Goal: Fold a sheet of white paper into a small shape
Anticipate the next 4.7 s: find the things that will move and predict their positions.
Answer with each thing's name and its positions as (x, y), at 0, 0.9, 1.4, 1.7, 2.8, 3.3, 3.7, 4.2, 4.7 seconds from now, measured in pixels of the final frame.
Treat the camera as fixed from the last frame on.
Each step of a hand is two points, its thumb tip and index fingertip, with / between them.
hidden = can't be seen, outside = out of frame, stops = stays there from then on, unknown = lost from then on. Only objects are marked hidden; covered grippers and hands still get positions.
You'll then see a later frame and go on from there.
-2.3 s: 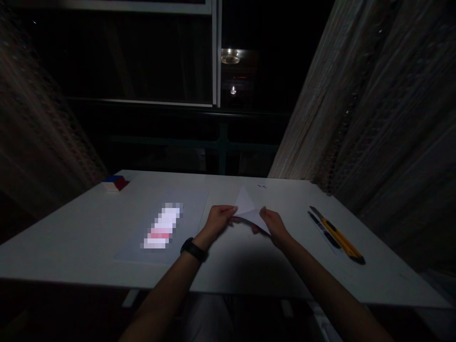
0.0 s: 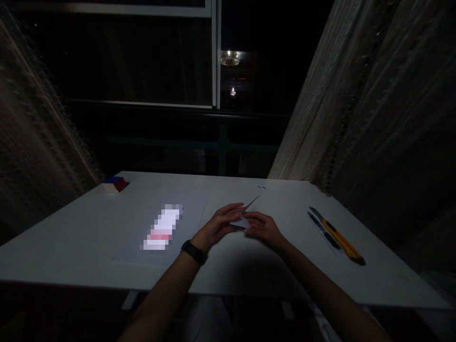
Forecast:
folded white paper: (244, 217) (242, 212) (242, 209) (246, 213) (249, 216) (249, 215) (249, 216) (248, 220) (249, 225)
left hand: (240, 216)/(243, 205) (236, 212)/(242, 204) (239, 216)/(241, 203) (250, 231)/(246, 207) (247, 227)/(249, 207) (248, 226)/(247, 209) (249, 227)/(249, 209) (234, 225)/(244, 206) (242, 228)/(245, 216)
right hand: (246, 234)/(244, 217) (252, 221)/(246, 217) (250, 223)/(245, 217) (248, 221)/(246, 221) (248, 221)/(247, 221) (249, 223)/(247, 222) (249, 223)/(248, 224) (265, 214)/(265, 215) (260, 207)/(262, 207)

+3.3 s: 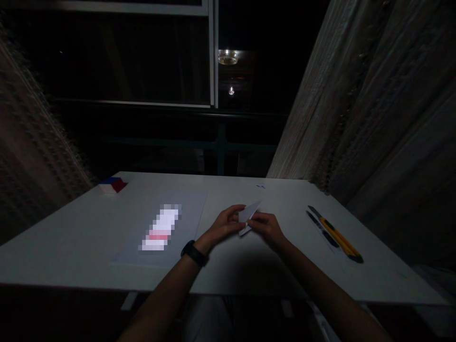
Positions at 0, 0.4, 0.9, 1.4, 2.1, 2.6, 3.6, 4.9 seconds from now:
folded white paper: (248, 215) (247, 215) (246, 220) (248, 224) (244, 217) (244, 220) (244, 227) (238, 210)
left hand: (246, 226)/(246, 208) (247, 226)/(248, 208) (232, 225)/(243, 206) (241, 228)/(243, 215) (238, 216)/(239, 210) (240, 221)/(240, 212) (238, 219)/(238, 214) (232, 205)/(233, 201)
right hand: (248, 223)/(246, 221) (248, 223)/(246, 223) (264, 213)/(263, 214) (259, 206)/(260, 206) (251, 212)/(249, 210) (252, 221)/(248, 211) (253, 222)/(248, 219) (234, 211)/(233, 210)

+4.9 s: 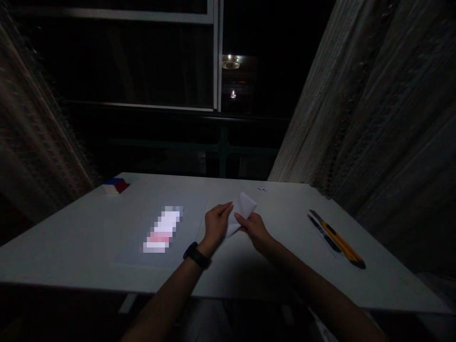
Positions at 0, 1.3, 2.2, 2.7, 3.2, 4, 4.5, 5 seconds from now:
folded white paper: (239, 213) (241, 211) (244, 225) (244, 230) (247, 231) (247, 232) (244, 232) (243, 230)
right hand: (236, 214)/(235, 212) (240, 210)/(237, 207) (244, 212)/(241, 211) (242, 214)/(239, 217) (244, 213)/(241, 216) (242, 218)/(240, 221) (242, 217)/(239, 218) (240, 213)/(238, 215)

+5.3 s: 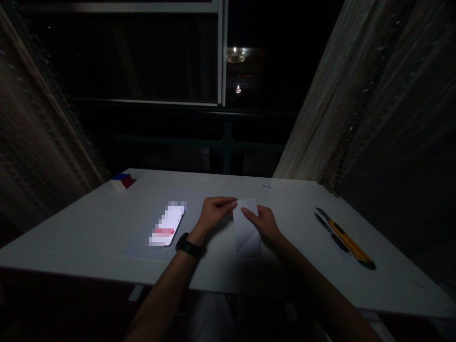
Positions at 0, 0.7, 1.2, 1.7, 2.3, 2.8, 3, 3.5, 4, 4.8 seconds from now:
folded white paper: (247, 227) (247, 226) (247, 226) (247, 225) (245, 221) (261, 206) (262, 206) (257, 208) (256, 207) (258, 211)
left hand: (238, 204)/(237, 199) (239, 205)/(238, 199) (241, 204)/(239, 199) (243, 204)/(241, 199) (240, 198)/(238, 195) (251, 205)/(253, 198) (254, 205)/(254, 197) (248, 205)/(248, 199) (248, 204)/(247, 198) (250, 205)/(251, 201)
right hand: (244, 211)/(241, 213) (244, 210)/(242, 213) (244, 210)/(241, 212) (244, 209)/(242, 211) (245, 207)/(242, 210) (265, 198)/(261, 201) (267, 198)/(262, 201) (260, 199)/(257, 201) stops

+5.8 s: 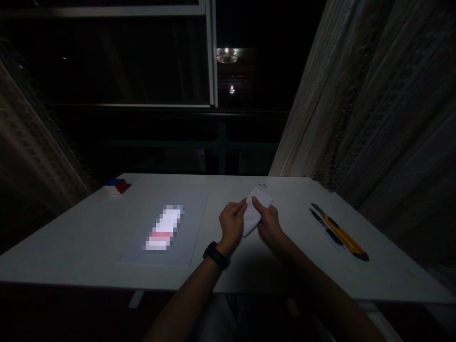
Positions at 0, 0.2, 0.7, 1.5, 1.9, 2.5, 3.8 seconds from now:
folded white paper: (254, 210) (254, 211) (254, 212) (252, 214) (244, 207) (240, 205) (241, 202)
left hand: (246, 206)/(247, 200) (248, 206)/(247, 200) (247, 206)/(246, 201) (244, 206)/(243, 202) (235, 202)/(233, 198) stops
right hand: (253, 199)/(254, 198) (253, 199)/(254, 198) (256, 197)/(256, 198) (258, 197)/(257, 201) (245, 204)/(247, 210) (242, 207)/(246, 214) (247, 203)/(247, 209)

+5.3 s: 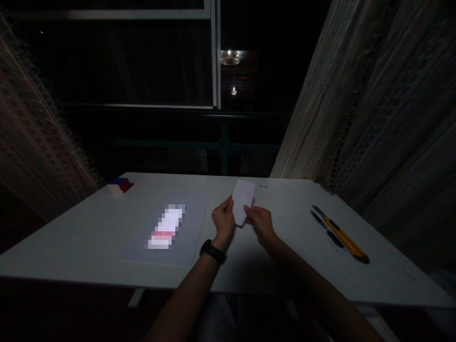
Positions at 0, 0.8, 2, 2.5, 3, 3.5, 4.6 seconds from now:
right hand: (245, 207)/(244, 213) (245, 208)/(244, 212) (235, 214)/(240, 221) (233, 217)/(237, 224) (234, 217)/(236, 231) (235, 215)/(237, 232) (247, 206)/(251, 212)

